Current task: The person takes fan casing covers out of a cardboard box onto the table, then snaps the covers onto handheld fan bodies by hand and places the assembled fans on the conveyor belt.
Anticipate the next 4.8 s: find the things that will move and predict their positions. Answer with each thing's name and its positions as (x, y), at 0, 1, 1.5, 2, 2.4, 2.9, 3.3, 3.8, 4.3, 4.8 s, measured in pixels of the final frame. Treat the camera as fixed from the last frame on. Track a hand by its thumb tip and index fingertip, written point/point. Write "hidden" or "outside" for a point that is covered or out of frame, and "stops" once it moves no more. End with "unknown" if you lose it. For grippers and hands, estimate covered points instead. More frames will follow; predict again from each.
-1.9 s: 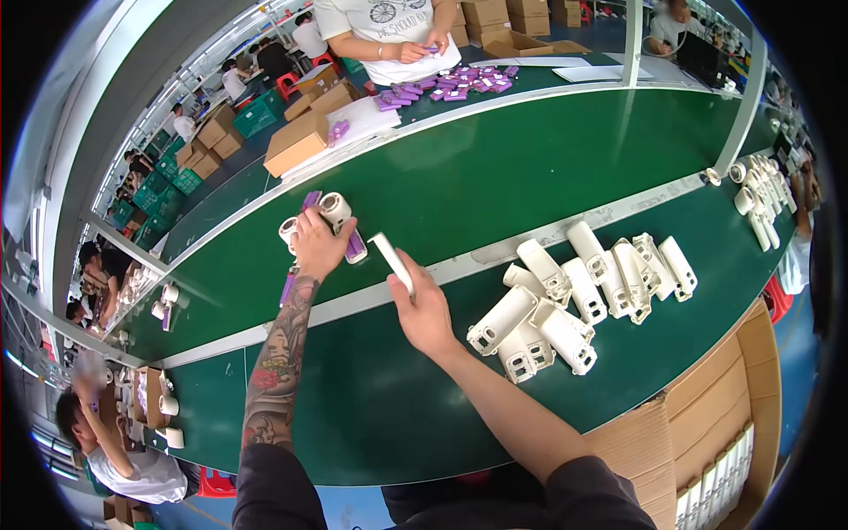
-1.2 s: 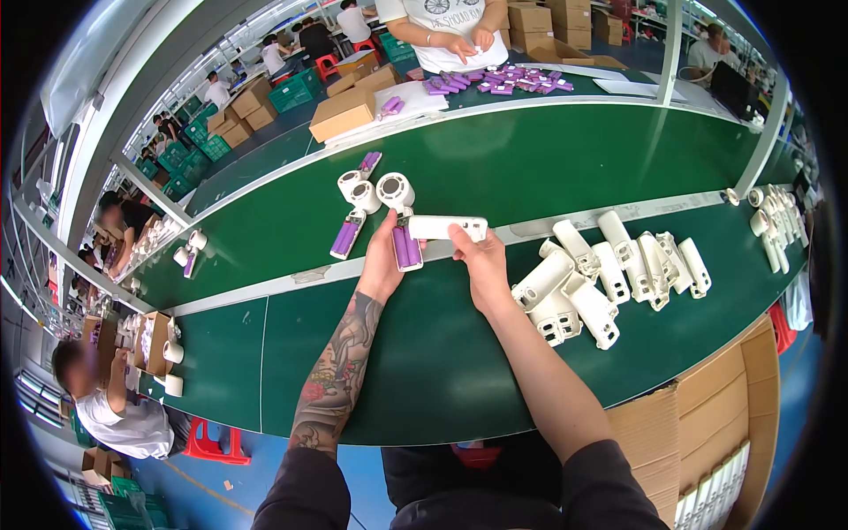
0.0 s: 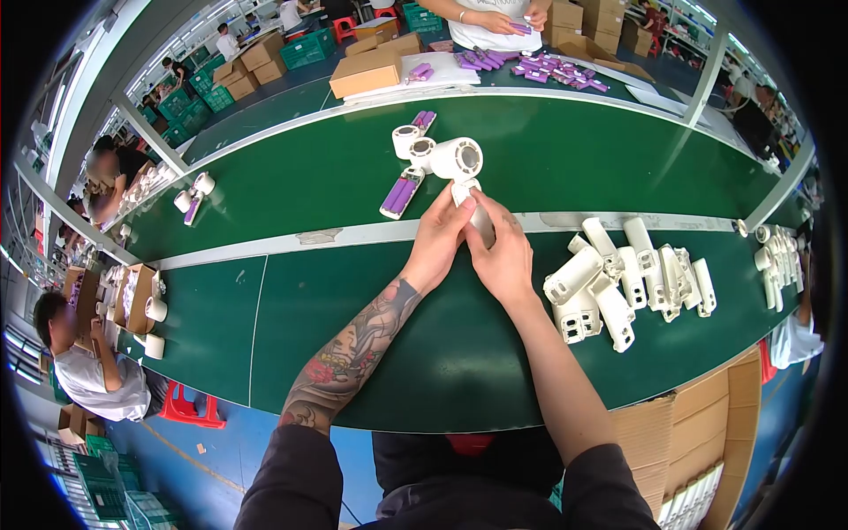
white handheld fan body: (464, 183) (534, 195) (576, 168) stops
white handheld fan body: (409, 178) (458, 166) (441, 178) (462, 198) (450, 200) (437, 191) (433, 182) (439, 182) (451, 180) (434, 175)
white fan casing cover: (474, 215) (524, 211) (562, 180) stops
white fan casing cover: (572, 274) (572, 274) (572, 274) (574, 281) (536, 191) (472, 202) (458, 209) (458, 210) (467, 203) (450, 194)
left hand: (469, 202)/(473, 183) (450, 178)/(429, 160) (444, 184)/(445, 185) (461, 190)/(476, 191) (459, 186)/(478, 188) (450, 184)/(467, 180) (465, 191)/(475, 179) (473, 198)/(475, 177) (489, 210)/(484, 182) (484, 203)/(471, 180)
right hand: (471, 228)/(478, 193) (495, 215)/(493, 207) (492, 226)/(482, 210) (589, 264)/(571, 255) (553, 199)/(540, 187) (490, 218)/(491, 191) (473, 231)/(476, 195) (473, 233)/(480, 194) (479, 230)/(483, 194) (477, 221)/(476, 198)

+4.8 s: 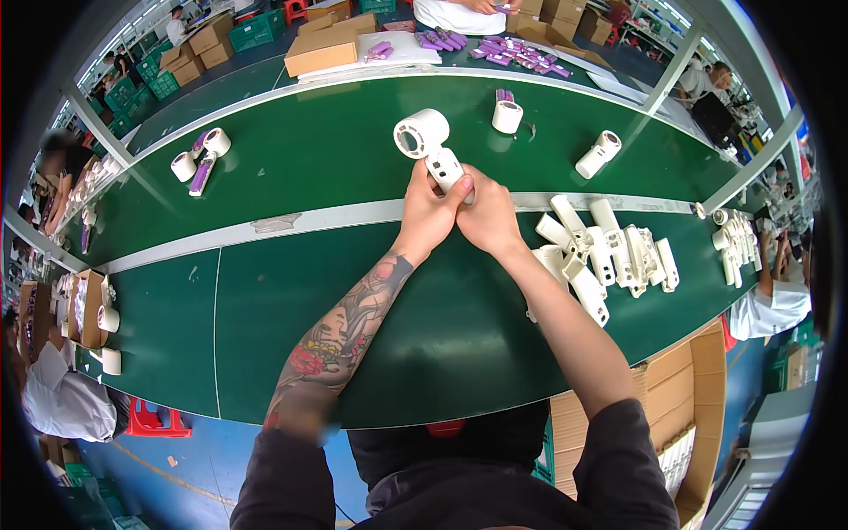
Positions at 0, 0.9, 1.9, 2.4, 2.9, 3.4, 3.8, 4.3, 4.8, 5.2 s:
white handheld fan body: (433, 152) (529, 126) stops
white handheld fan body: (506, 113) (523, 105) (472, 193) (449, 182) (422, 169) (418, 172) (413, 164) (410, 159) (415, 163) (428, 169)
white fan casing cover: (448, 174) (538, 142) stops
white fan casing cover: (547, 283) (547, 283) (538, 289) (534, 308) (486, 186) (456, 183) (444, 190) (427, 192) (430, 189) (441, 198)
left hand: (466, 183)/(450, 160) (451, 180)/(450, 166) (467, 185)/(484, 196) (447, 177)/(464, 180) (424, 164)/(445, 160) (428, 171)/(440, 166) (417, 166)/(439, 163) (429, 178)/(442, 167) (448, 202)/(444, 175) (350, 161)/(348, 154)
right hand: (457, 201)/(454, 179) (521, 121)/(537, 114) (554, 288)/(525, 248) (551, 312)/(521, 294) (486, 217)/(493, 184) (454, 200)/(467, 172) (445, 208)/(455, 175) (432, 214)/(440, 173) (436, 221)/(444, 189) (456, 208)/(427, 194)

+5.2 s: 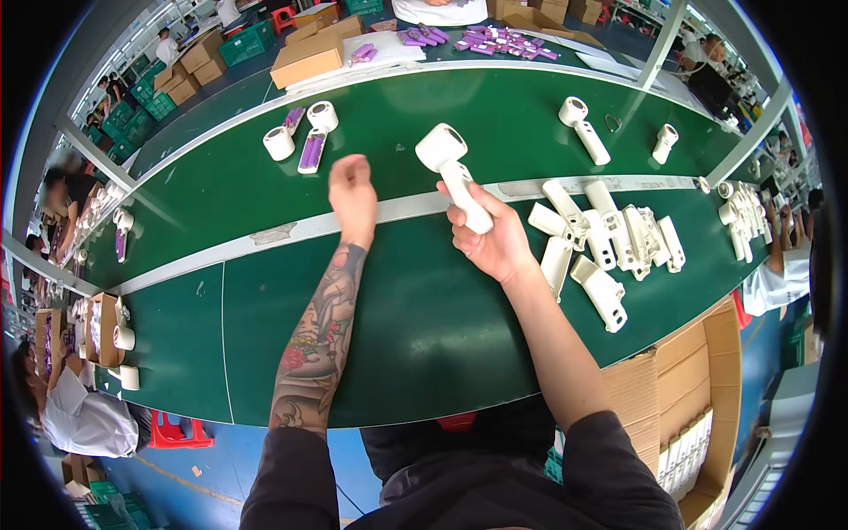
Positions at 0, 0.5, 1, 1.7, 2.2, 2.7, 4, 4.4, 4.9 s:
white handheld fan body: (452, 172) (567, 112) stops
white handheld fan body: (317, 135) (334, 128) (338, 136) (358, 189) (354, 184) (374, 191) (441, 169) (506, 135) (553, 123)
white handheld fan body: (284, 135) (284, 135) (284, 135) (284, 135) (284, 135) (284, 135) (284, 135) (284, 135) (372, 98)
white fan casing cover: (466, 199) (579, 129) stops
white fan casing cover: (563, 204) (549, 192) (527, 174) (410, 194) (379, 211) (392, 214) (458, 194) (500, 154) (554, 144)
left hand: (364, 166)/(362, 159) (334, 160)/(313, 151) (356, 163)/(336, 161) (359, 180)/(381, 171) (391, 193)/(400, 175) (413, 208)/(402, 173) (419, 205)/(420, 177) (403, 143)/(377, 128) (420, 121)/(391, 113)
right hand: (475, 204)/(446, 193) (527, 180)/(528, 159) (521, 172)/(527, 150) (428, 207)/(425, 181) (403, 227)/(405, 187) (409, 233)/(414, 187) (438, 201)/(444, 188) (502, 169)/(490, 167) (550, 230)/(546, 197)

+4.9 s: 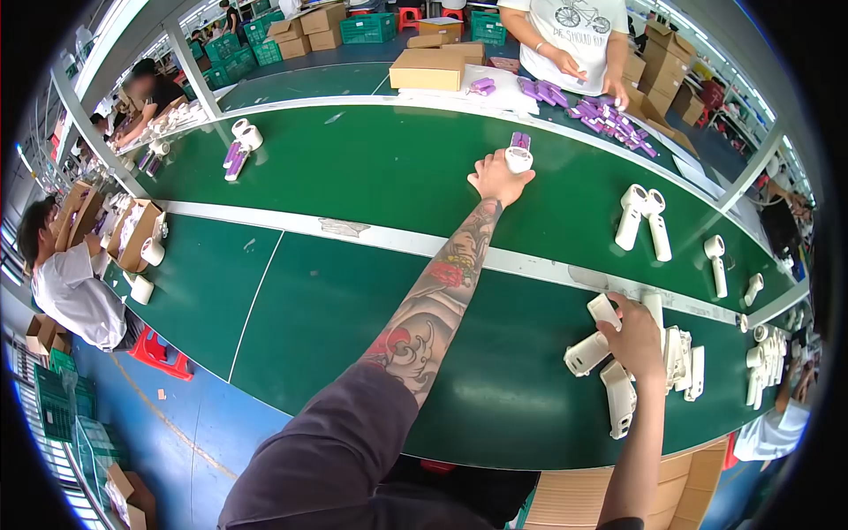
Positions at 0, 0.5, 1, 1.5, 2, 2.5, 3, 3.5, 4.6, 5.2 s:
white handheld fan body: (519, 154) (456, 187) (459, 246) (464, 239) (484, 232) (498, 239) (607, 206) stops
white handheld fan body: (244, 151) (244, 151) (244, 151) (244, 151) (244, 151) (244, 151) (244, 151) (244, 151) (304, 144) (473, 217)
white fan casing cover: (606, 314) (613, 282) (499, 246) (476, 267) (487, 250) (504, 265) (609, 228) stops
white fan casing cover: (587, 354) (587, 354) (587, 354) (587, 354) (587, 354) (587, 354) (587, 354) (453, 294) (484, 252) (500, 254)
left hand: (527, 178)/(503, 159) (453, 159)/(462, 157) (435, 195)/(465, 197) (472, 239)/(480, 201) (498, 279)/(503, 236) (460, 219)/(466, 213) (337, 323)/(315, 281) (292, 477)/(229, 494) (322, 146)/(317, 143) (462, 207)/(480, 208)
right hand: (608, 329)/(615, 296) (605, 290)/(617, 249) (498, 255)/(508, 240) (471, 274)/(487, 245) (482, 279)/(504, 254) (510, 270)/(495, 255) (572, 324)/(573, 291) (471, 318)/(474, 288) (484, 269)/(492, 241) (493, 266)/(512, 232)

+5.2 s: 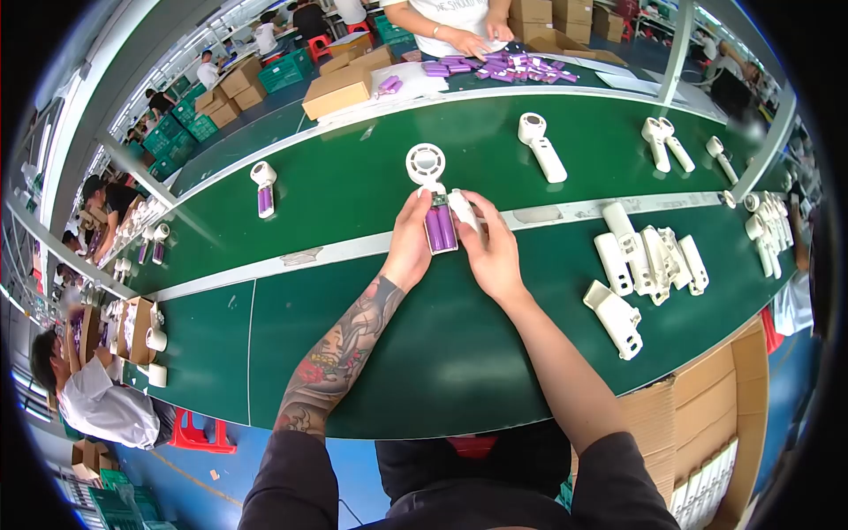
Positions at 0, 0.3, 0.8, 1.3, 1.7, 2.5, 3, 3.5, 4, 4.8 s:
white handheld fan body: (432, 193) (442, 187) (463, 185) (474, 186) (458, 188) (513, 194) (515, 194) (534, 154) stops
white handheld fan body: (264, 187) (264, 187) (264, 187) (264, 187) (264, 187) (317, 166) (330, 165) (416, 213) (425, 230) (406, 224)
white fan casing cover: (464, 213) (452, 215) (465, 217) (475, 214) (466, 213) (515, 222) (511, 215) (536, 172) stops
white fan casing cover: (613, 319) (613, 319) (613, 319) (613, 319) (613, 319) (613, 319) (613, 319) (613, 319) (596, 293) (477, 217)
left hand: (421, 191)/(437, 188) (429, 205)/(441, 189) (454, 206)/(455, 191) (479, 228)/(467, 191) (479, 226)/(467, 195) (339, 181)/(310, 180) (334, 180)/(333, 184) (405, 203)/(426, 205) (429, 222)/(440, 227) (412, 219)/(422, 217)
right hand: (464, 228)/(469, 195) (452, 236)/(457, 202) (459, 239)/(465, 196) (472, 243)/(474, 198) (470, 237)/(468, 200) (508, 201)/(493, 206) (494, 215)/(480, 214) (539, 226)/(536, 207) (599, 322)/(616, 291) (483, 214)/(477, 194)

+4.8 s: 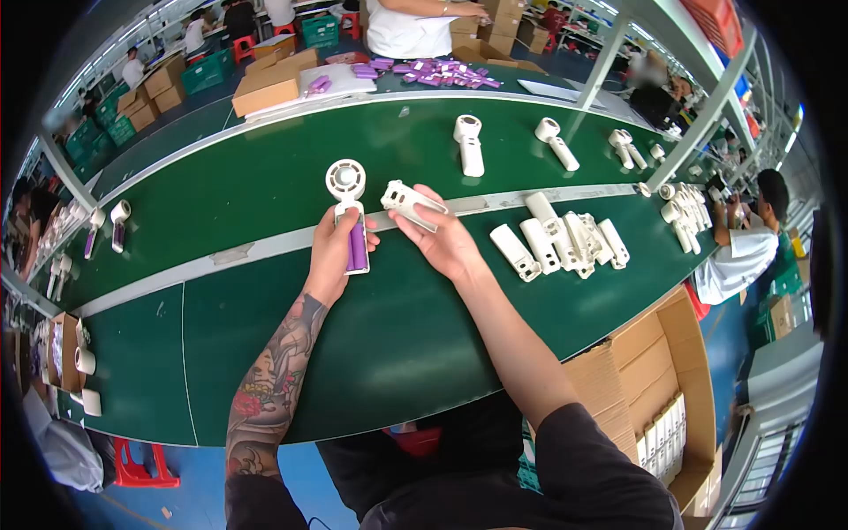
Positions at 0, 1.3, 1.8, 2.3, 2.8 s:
white handheld fan body: (350, 212) (341, 204) (343, 208) (393, 195) (412, 144)
white fan casing cover: (413, 207) (367, 226) (366, 230) (409, 215) (423, 159)
left hand: (351, 209)/(360, 208) (362, 226)/(356, 200) (376, 239)/(372, 220) (342, 216)/(361, 216) (347, 226)/(360, 215)
right hand: (422, 202)/(413, 184) (364, 248)/(366, 199) (367, 257)/(360, 211) (410, 203)/(389, 206) (473, 223)/(476, 198)

